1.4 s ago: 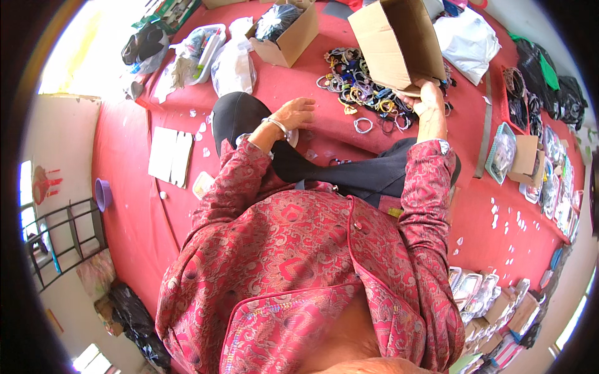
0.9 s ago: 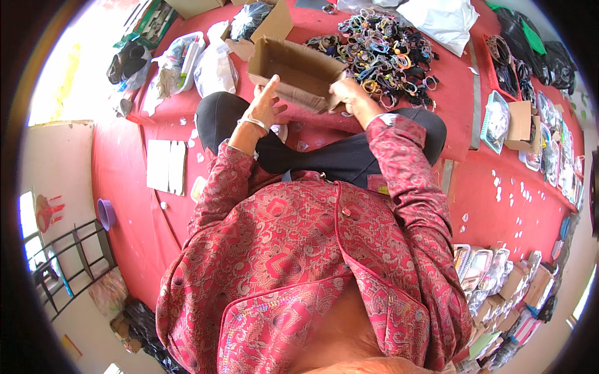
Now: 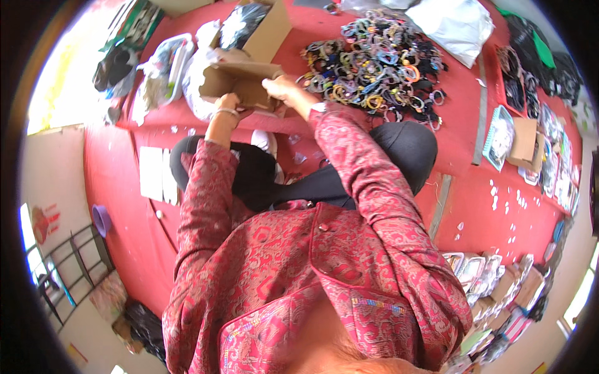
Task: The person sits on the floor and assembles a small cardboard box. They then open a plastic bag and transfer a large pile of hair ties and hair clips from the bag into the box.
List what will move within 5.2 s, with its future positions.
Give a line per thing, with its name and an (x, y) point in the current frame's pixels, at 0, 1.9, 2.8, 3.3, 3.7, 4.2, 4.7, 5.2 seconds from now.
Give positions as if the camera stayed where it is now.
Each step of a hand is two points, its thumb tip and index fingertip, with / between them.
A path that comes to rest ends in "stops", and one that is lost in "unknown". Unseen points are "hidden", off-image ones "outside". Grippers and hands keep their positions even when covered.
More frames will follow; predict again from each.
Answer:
white plastic bag stuffed with bags: (198, 82) (198, 82) (198, 82) (198, 82) (198, 82) (198, 82) (198, 91) (204, 95)
left hand: (240, 96)/(243, 90) (194, 320)/(193, 300) (162, 331)/(152, 310) (118, 333)/(100, 312) (142, 115)/(144, 110) (206, 111)/(203, 115) (179, 111)/(177, 110) (208, 100)/(187, 96)
right hand: (264, 81)/(268, 97) (465, 368)/(490, 347) outside/(533, 360) unknown

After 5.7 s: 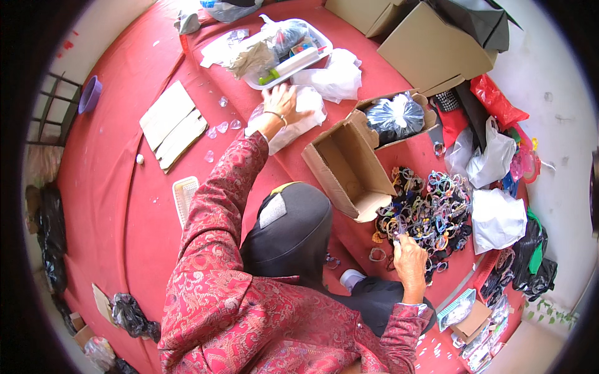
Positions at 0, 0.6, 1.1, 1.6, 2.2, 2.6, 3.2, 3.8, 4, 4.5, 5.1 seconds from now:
white plastic bag stuffed with bags: (294, 117) (303, 112) (303, 112) (290, 111) (263, 109) (274, 131) (288, 169) (303, 162) (304, 165) (296, 139) (309, 164)
small crumpled white plastic bag: (339, 75) (344, 59) (356, 60) stops
left hand: (307, 106)/(299, 93) (333, 68)/(329, 52) (311, 74)/(313, 72) (293, 130)/(287, 104) (258, 119)/(263, 107) (246, 146)/(267, 122) (248, 174)/(261, 156) (236, 175)/(259, 161) (235, 164)/(259, 149) (234, 165)/(268, 150) (245, 202)/(278, 173)
right hand: (398, 242)/(401, 239) (399, 244)/(401, 239) (392, 242)/(396, 240) (390, 244)/(393, 240) (396, 237)/(397, 233) (420, 204)/(408, 201) (330, 156)/(328, 148) (394, 139)/(392, 138) (419, 141)/(419, 138) (275, 192)/(276, 181) (280, 213)/(276, 208)

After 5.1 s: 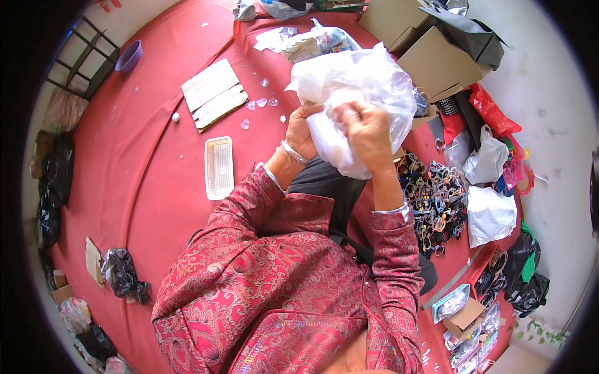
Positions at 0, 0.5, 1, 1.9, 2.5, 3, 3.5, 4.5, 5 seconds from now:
white plastic bag stuffed with bags: (356, 98) (352, 109) (356, 121) (372, 137) (380, 140) (372, 136) (387, 158) (398, 190) (413, 155)
left hand: (318, 105)/(339, 97) (321, 111)/(344, 102) (333, 111)/(353, 107) (352, 119)/(372, 117) (368, 136)/(375, 124) (362, 139)/(371, 126) (381, 152)/(389, 136) (403, 190)/(414, 173) (366, 140)/(376, 144)
right hand: (343, 109)/(338, 109) (354, 110)/(359, 110) (396, 103)/(391, 109) (441, 113)/(429, 124) (414, 121)/(415, 122) (455, 139)/(456, 132) (444, 184)/(447, 186) (450, 192)/(447, 193) (410, 142)/(403, 142)

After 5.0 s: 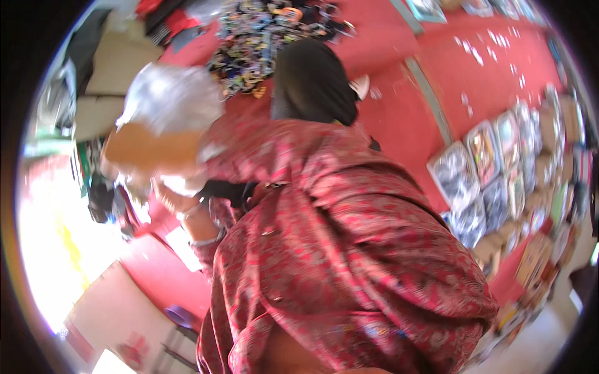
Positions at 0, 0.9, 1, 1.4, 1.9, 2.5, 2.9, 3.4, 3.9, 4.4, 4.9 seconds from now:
white plastic bag stuffed with bags: (171, 108) (144, 155) (146, 148) (184, 100) (193, 94) (172, 112) (145, 129) (148, 139) (163, 134) (167, 129) (167, 126)
thin translucent plastic bag: hidden hidden hidden hidden hidden hidden hidden hidden hidden (175, 90) (165, 80)
left hand: (157, 179)/(162, 161) (143, 187)/(148, 180) (142, 183)/(147, 177) (169, 171)/(163, 167) (180, 113)/(176, 98) (174, 121)/(169, 110) (162, 126)/(164, 110) (161, 134)/(169, 113) (176, 124)/(169, 109) (175, 130)/(180, 106) (177, 126)/(183, 105)
right hand: (127, 173)/(132, 173) (130, 219)/(130, 217) (128, 211)/(130, 209) (128, 111)/(134, 110) (188, 11)/(199, 22) (158, 62)/(184, 54) (165, 131)/(159, 129) (160, 154)/(166, 143) (163, 87)/(171, 86) (166, 73)/(170, 76) (147, 61)/(150, 69)

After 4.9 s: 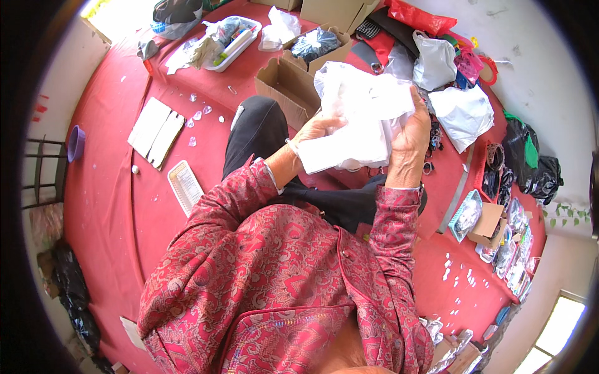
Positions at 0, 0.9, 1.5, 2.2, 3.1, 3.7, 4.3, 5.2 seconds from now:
white plastic bag stuffed with bags: (351, 112) (329, 98) (191, 86) (249, 80) (266, 61) stops
thin translucent plastic bag: (391, 103) (443, 93) (419, 158) (414, 159) (410, 132) (398, 137) (403, 111) (392, 123)
left hand: (347, 118)/(357, 112) (315, 88)/(324, 76) (196, 97)/(195, 91) (235, 99)/(238, 96) (264, 52)/(261, 42) (400, 136)/(405, 116) (390, 99)/(394, 104) (390, 99)/(395, 107)
right hand: (411, 86)/(400, 86) (477, 104)/(474, 87) (425, 131)/(419, 125) (418, 163)/(416, 159) (422, 143)/(422, 137) (422, 114)/(414, 112) (445, 114)/(430, 101) (431, 126)/(442, 110)

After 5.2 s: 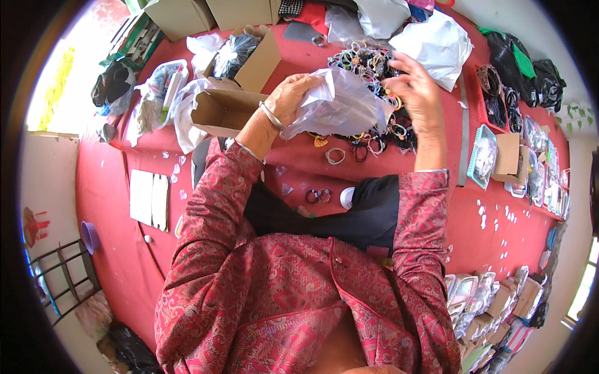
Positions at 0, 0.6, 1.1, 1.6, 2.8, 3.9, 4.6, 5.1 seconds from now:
thin translucent plastic bag: (337, 105) (329, 115) (329, 116) (339, 121) (323, 123) (321, 121) (318, 121) (365, 90)
left hand: (320, 77)/(332, 84) (317, 83)/(328, 91) (306, 85)/(310, 90) (311, 93)/(309, 103) (303, 78)/(311, 78) (310, 90)/(312, 89) (276, 70)/(283, 66) (278, 60)/(281, 67)
right hand: (386, 85)/(394, 57) (374, 67)/(375, 63) (361, 82)/(362, 83) (401, 68)/(393, 81) (365, 103)/(369, 110) (349, 103)/(350, 110) (349, 105)/(353, 111) (398, 73)/(391, 82)

